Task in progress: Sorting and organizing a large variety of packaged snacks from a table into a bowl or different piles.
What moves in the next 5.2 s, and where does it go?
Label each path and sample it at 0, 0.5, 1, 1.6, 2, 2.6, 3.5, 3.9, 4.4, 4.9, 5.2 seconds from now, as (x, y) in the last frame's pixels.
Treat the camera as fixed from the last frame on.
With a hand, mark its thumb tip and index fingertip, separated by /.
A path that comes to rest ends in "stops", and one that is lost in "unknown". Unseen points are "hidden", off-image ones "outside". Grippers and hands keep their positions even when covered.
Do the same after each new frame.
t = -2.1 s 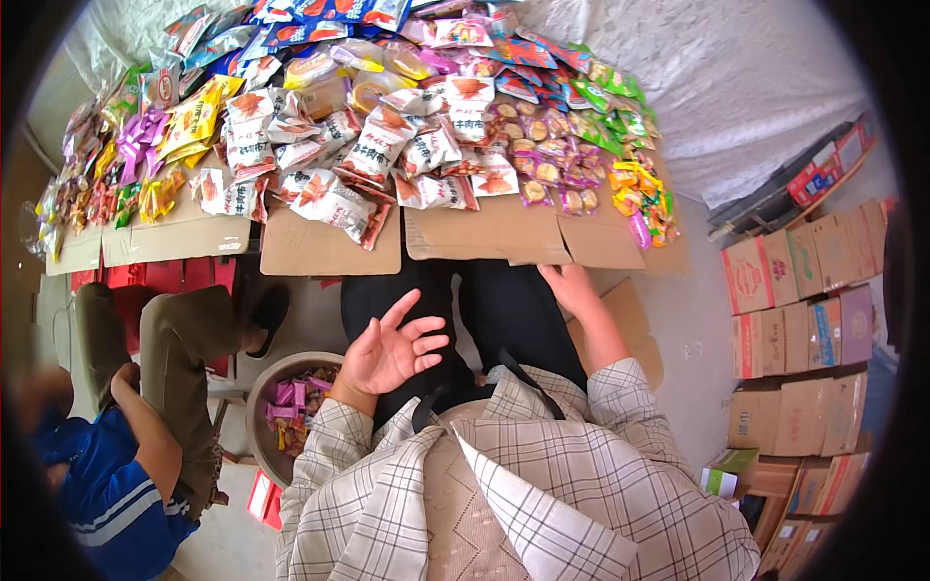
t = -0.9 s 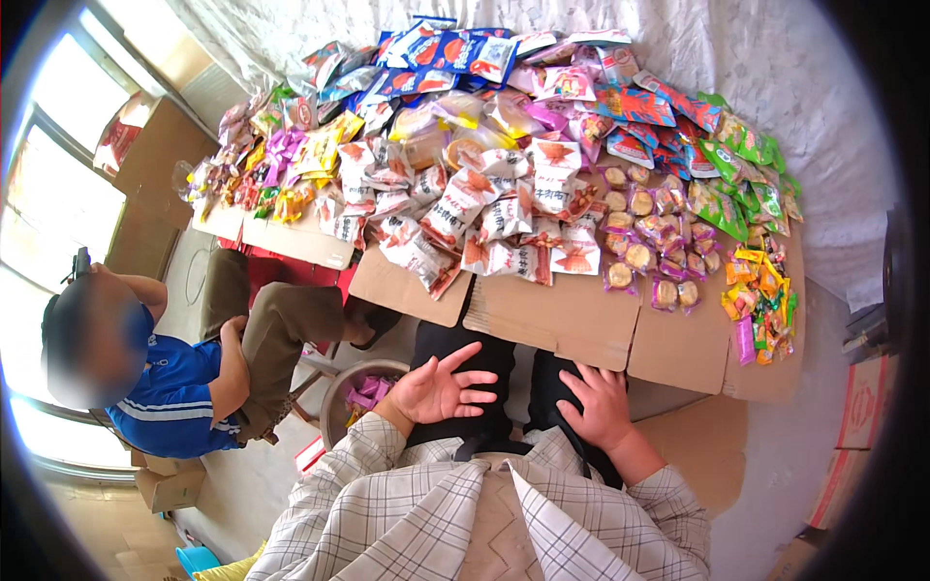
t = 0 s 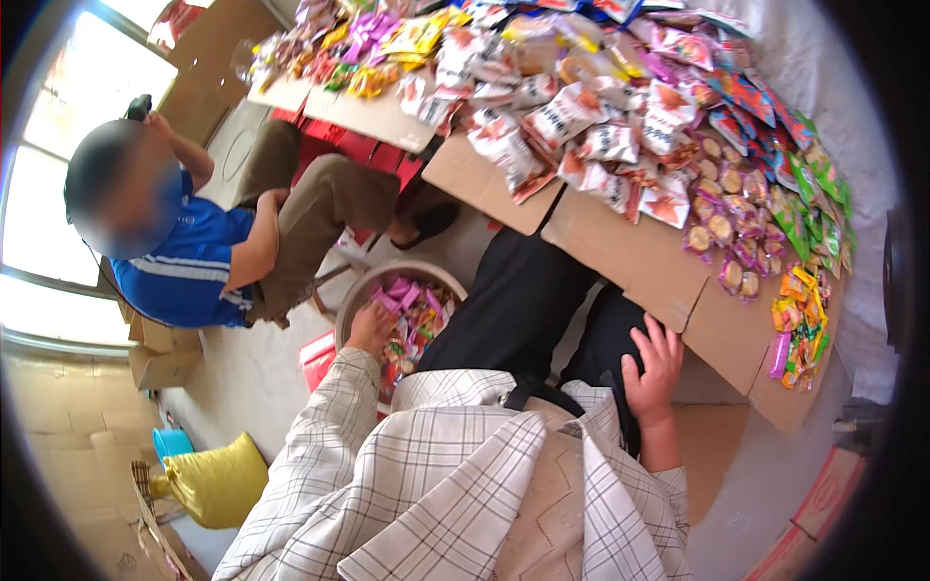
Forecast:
white and red snack packet: hidden (462, 326) (462, 326) (461, 331) (458, 331) (411, 293) (533, 350) (629, 188) (607, 93) stops
left hand: (386, 301)/(388, 296) (423, 362)/(410, 357) (476, 342)/(467, 321) (467, 350)/(460, 326) (469, 338)/(456, 310) (391, 271)/(405, 273) (547, 311)/(563, 310) (531, 280)/(572, 288) (525, 273)/(570, 282) (531, 297)/(555, 301) (517, 278)/(554, 302)
right hand: (630, 358)/(638, 333) (640, 356)/(645, 329) (645, 358)/(651, 332) (643, 358)/(648, 334) (640, 357)/(645, 333) (637, 351)/(642, 329) (569, 346)/(571, 321) (626, 208)/(624, 197) (603, 182)/(604, 163) (500, 323)/(503, 291) (520, 301)/(528, 288)

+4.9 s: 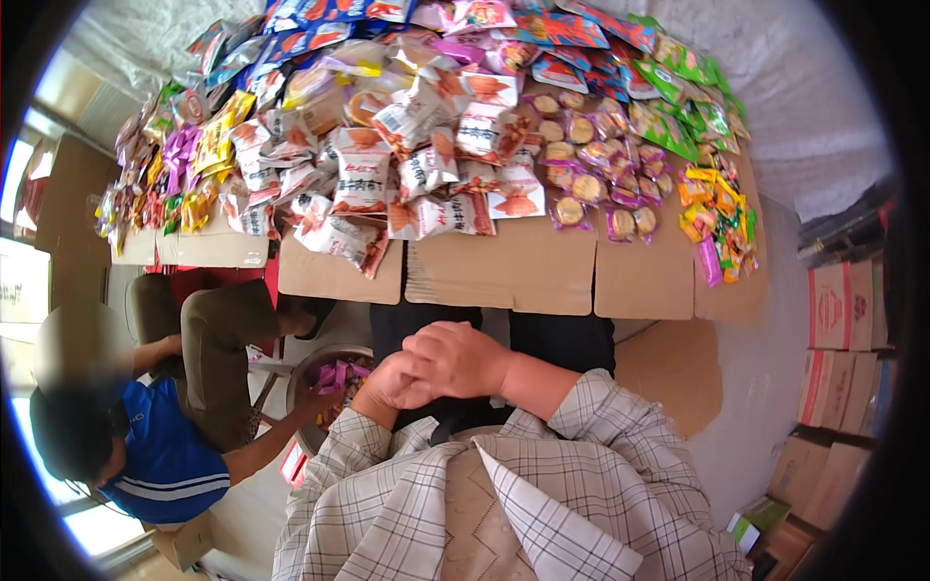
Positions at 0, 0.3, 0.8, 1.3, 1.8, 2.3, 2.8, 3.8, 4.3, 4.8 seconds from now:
left hand: (434, 348)/(461, 335) (410, 342)/(458, 341) (399, 349)/(451, 347) (411, 351)/(457, 341) stops
right hand: (418, 385)/(404, 359) (425, 359)/(426, 344) (423, 371)/(433, 356) (432, 364)/(430, 348) (436, 340)/(429, 327) stops

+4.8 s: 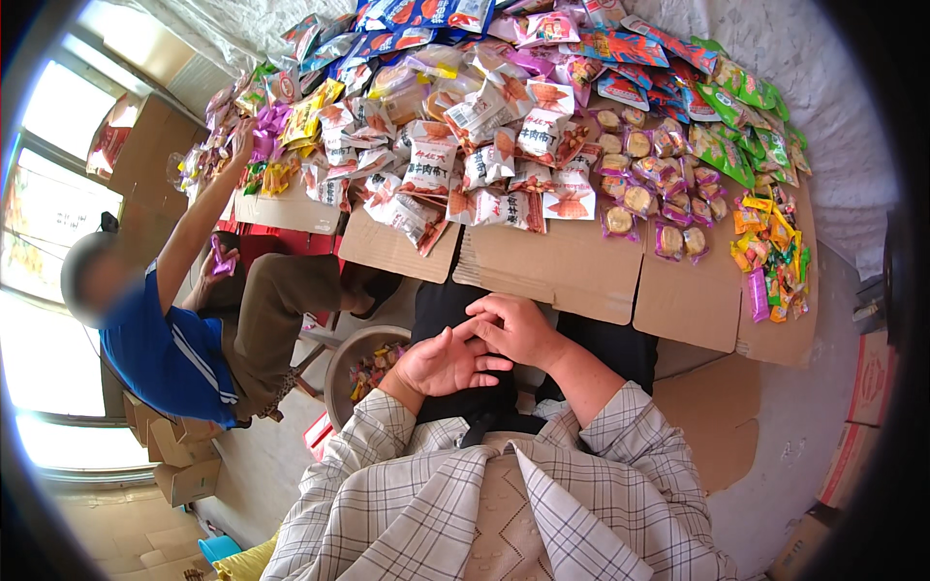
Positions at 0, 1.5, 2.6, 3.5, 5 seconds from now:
right hand: (475, 325)/(474, 311) (471, 327)/(471, 312) (472, 328)/(470, 313) (483, 337)/(500, 338) (459, 374)/(465, 371)

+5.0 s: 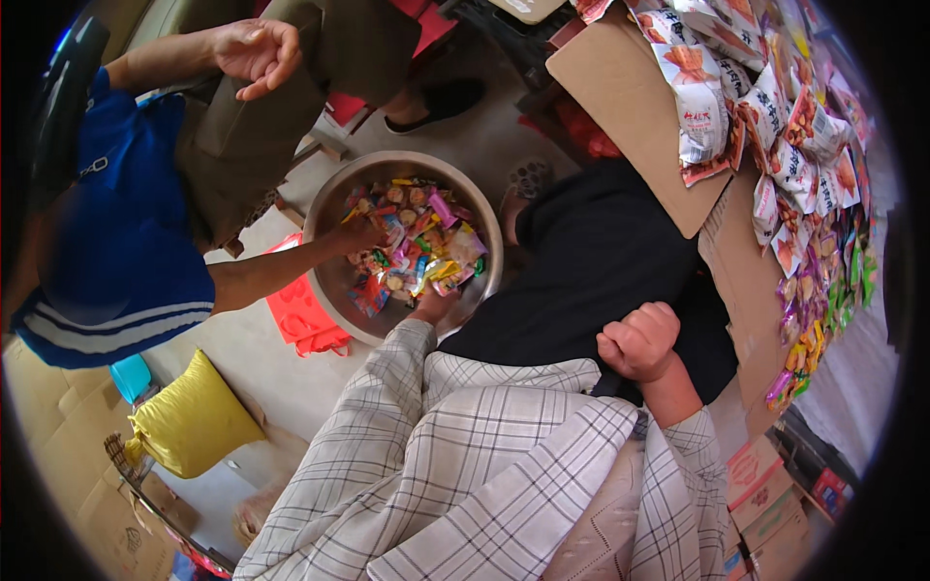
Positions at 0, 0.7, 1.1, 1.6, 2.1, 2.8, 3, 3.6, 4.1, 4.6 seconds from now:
yellow snack packet: hidden hidden hidden (436, 278) (508, 226) (684, 260) (640, 259) (628, 210) (598, 207) (610, 232)
pink snack packet: hidden hidden hidden (417, 282) (414, 265) (519, 278) (536, 290) (587, 227) (613, 231) (649, 292)
left hand: (460, 298)/(433, 276) (461, 265)/(439, 256) (467, 270)/(453, 253) (404, 273)/(411, 269) (434, 233)/(441, 239) (598, 288)/(630, 252) (609, 267)/(615, 259) (618, 254)/(635, 241) (599, 249)/(616, 250) (587, 240)/(583, 260)
right hand: (599, 329)/(610, 332) (596, 335)/(609, 338) (597, 335)/(608, 340) (592, 329)/(604, 332) (596, 323)/(608, 305) (708, 303)/(698, 295) (682, 317)/(688, 288) (678, 321)/(680, 310) (711, 305)/(700, 297) (720, 332)/(711, 319)

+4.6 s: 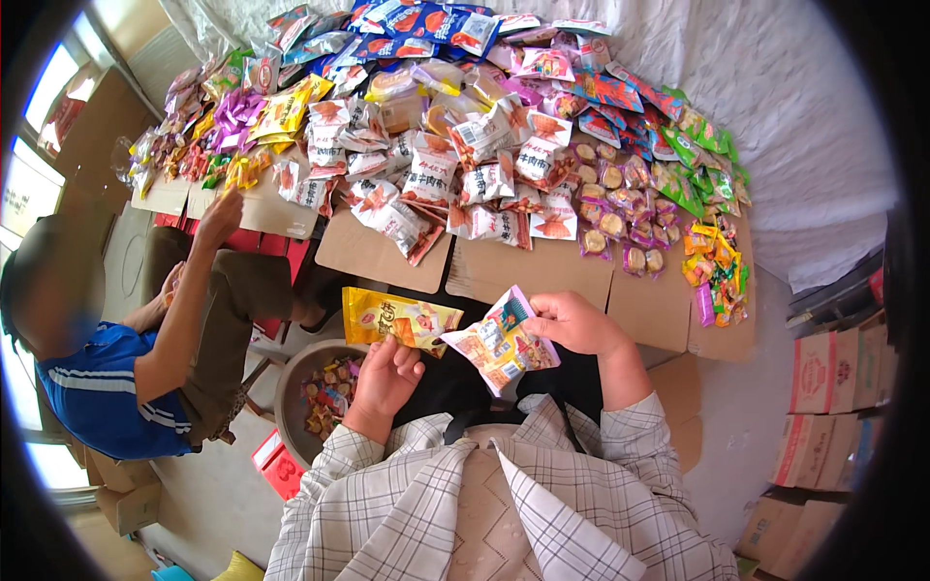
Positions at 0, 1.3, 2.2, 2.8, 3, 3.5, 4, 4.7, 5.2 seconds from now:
yellow snack packet: (400, 321) (320, 193) (281, 114) stops
pink snack packet: (503, 341) (493, 49) stops
left hand: (388, 334)/(392, 346) (307, 221)/(296, 195) (355, 312)/(337, 270) (444, 346)/(451, 321) (446, 348)/(453, 323) (466, 353)/(474, 330) (469, 356)/(479, 332) (466, 350)/(476, 325) (317, 430)/(313, 448)
right hand: (525, 323)/(518, 321) (492, 378)/(485, 359) (480, 387)/(478, 367) (485, 392)/(478, 370) (486, 397)/(479, 374) (491, 412)/(483, 389) (487, 415)/(493, 400) (489, 409)/(494, 401) (493, 398)/(498, 397)

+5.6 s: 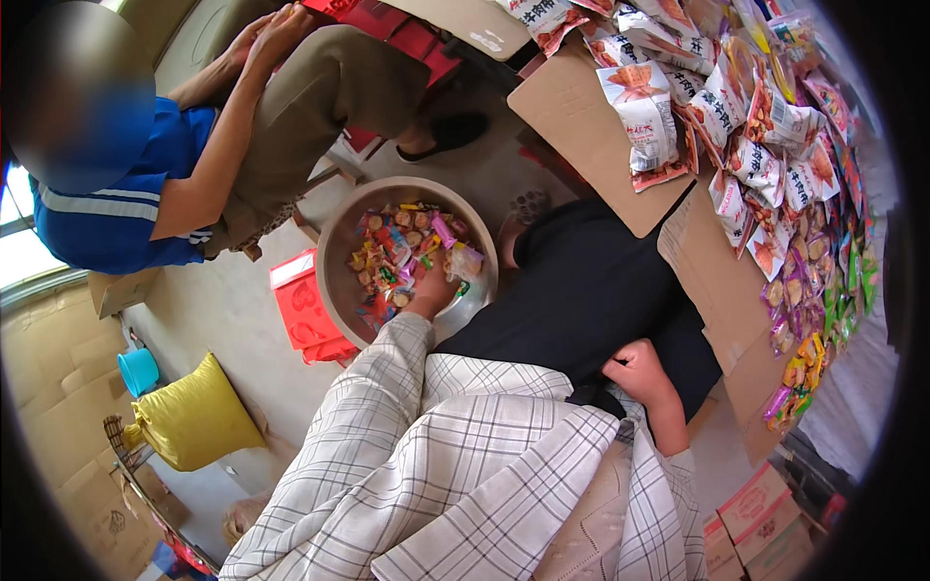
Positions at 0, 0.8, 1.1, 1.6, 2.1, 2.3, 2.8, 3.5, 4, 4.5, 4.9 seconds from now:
round cake in clear wrapper: (465, 261) (456, 280) (459, 276) (453, 284) (451, 290) (453, 295) (462, 234) (641, 338) (702, 292) (849, 107) (849, 107)
left hand: (454, 280)/(435, 247) (454, 316)/(444, 275) (463, 304)/(447, 261) (462, 302)/(456, 283) (446, 306)/(441, 299) (443, 297)/(440, 292) (433, 205)/(452, 196) (605, 305)/(619, 287) (639, 268)/(630, 204) (724, 244)/(726, 226) (641, 346)/(660, 324)
right hand: (599, 365)/(602, 363) (595, 365)/(599, 366) (597, 369)/(598, 368) (596, 371)/(597, 366) (597, 370)/(599, 367) (595, 369)/(597, 367) (592, 358)/(592, 361) (620, 335)/(616, 328) (648, 324)/(622, 308) (614, 331)/(600, 309) (601, 337)/(598, 326)

